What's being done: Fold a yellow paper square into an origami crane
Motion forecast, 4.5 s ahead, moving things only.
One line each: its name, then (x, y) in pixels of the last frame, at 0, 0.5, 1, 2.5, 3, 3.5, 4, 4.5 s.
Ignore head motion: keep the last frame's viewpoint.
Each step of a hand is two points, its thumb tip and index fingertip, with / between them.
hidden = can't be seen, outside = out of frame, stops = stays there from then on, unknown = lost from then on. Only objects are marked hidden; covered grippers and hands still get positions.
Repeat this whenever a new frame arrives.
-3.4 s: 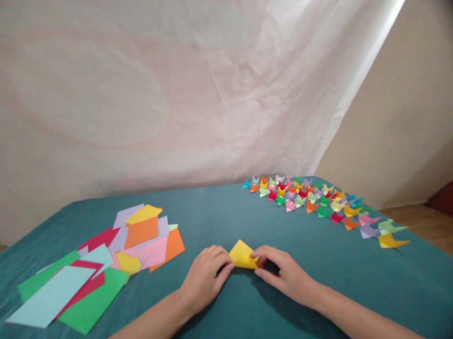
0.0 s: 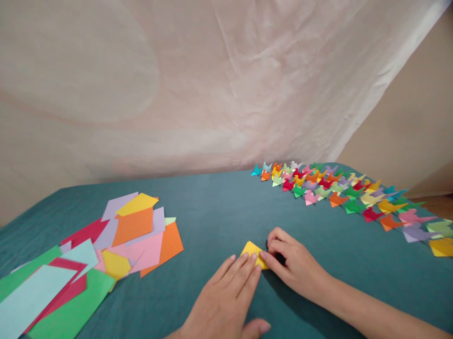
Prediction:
left hand: (269, 332)/(263, 272) (268, 328)/(261, 271) (266, 328)/(261, 273) (263, 318)/(266, 271) unknown
right hand: (265, 253)/(273, 264) (265, 253)/(271, 260) (266, 252)/(271, 259) (280, 291)/(263, 266) (279, 292)/(262, 268) (277, 291)/(262, 272) (277, 292)/(260, 274) (280, 291)/(265, 274)

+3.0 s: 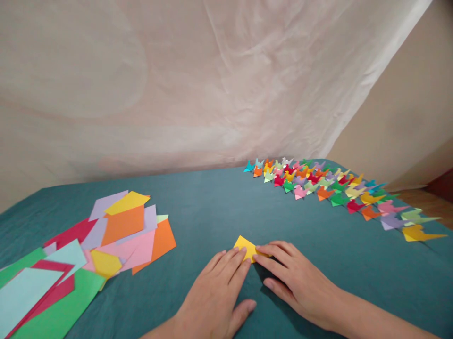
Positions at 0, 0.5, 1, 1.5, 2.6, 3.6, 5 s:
right hand: (268, 281)/(252, 260) (266, 280)/(253, 263) (266, 281)/(251, 265) (269, 280)/(255, 265) (269, 281)/(258, 265) (266, 283)/(255, 268) (275, 270)/(263, 268)

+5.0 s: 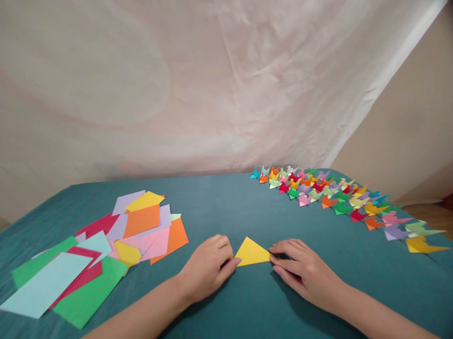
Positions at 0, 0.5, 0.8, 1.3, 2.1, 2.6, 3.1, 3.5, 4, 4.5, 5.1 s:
yellow origami paper square: (251, 253) (250, 256) (249, 255) (248, 254) (247, 252) (245, 251) (243, 254) (244, 253) (244, 249) (244, 245) (248, 241)
left hand: (239, 261)/(232, 268) (237, 267)/(236, 266) (237, 268)/(236, 266) (234, 268)/(238, 240) (237, 274)/(246, 255) (229, 255)/(246, 253) (229, 254)/(235, 260) (231, 256)/(235, 261) (235, 259)/(240, 260) (234, 253)/(240, 239) (252, 295)/(258, 254)
right hand: (279, 267)/(268, 265) (271, 263)/(267, 256) (257, 261)/(254, 246) (255, 259)/(252, 244) (257, 253)/(253, 252) (264, 257)/(259, 261) (262, 257)/(254, 261) (262, 255)/(253, 260) (257, 260)/(253, 261) (255, 247)/(257, 255) (255, 243)/(259, 253)

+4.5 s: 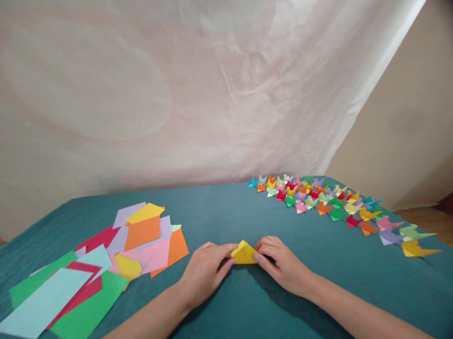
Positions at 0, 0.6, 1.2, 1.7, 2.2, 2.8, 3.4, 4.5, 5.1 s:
left hand: (235, 261)/(241, 248) (254, 303)/(259, 262) unknown
right hand: (256, 255)/(258, 264) (256, 252)/(260, 261) (256, 251)/(262, 257) (255, 257)/(248, 250) stops

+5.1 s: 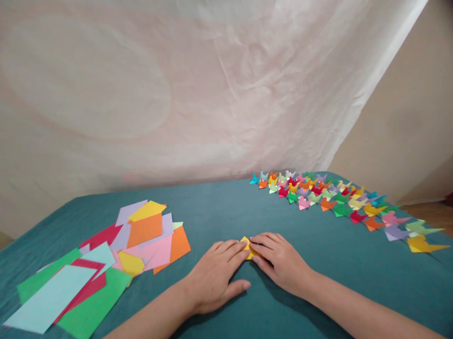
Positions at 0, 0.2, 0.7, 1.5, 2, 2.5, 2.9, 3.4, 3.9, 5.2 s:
right hand: (255, 256)/(246, 249) (255, 256)/(246, 248) (257, 261)/(248, 256) (257, 270)/(245, 260) (267, 268)/(263, 261) (275, 264)/(278, 270) (261, 263)/(254, 257) stops

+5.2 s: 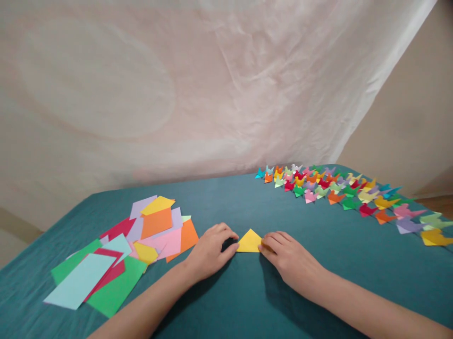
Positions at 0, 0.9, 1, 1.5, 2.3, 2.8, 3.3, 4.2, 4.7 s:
left hand: (237, 244)/(240, 240) (243, 254)/(249, 238) (243, 254)/(250, 238) (239, 246)/(249, 231) (240, 250)/(247, 254) (238, 248)/(246, 252) (243, 255)/(247, 252) (240, 249)/(246, 246) (239, 241)/(243, 239)
right hand: (266, 255)/(260, 251) (264, 252)/(257, 236) (264, 253)/(256, 238) (265, 249)/(257, 242) (263, 253)/(253, 245) (263, 256)/(253, 242) (270, 245)/(253, 242) (264, 249)/(259, 251) (259, 240)/(261, 247)

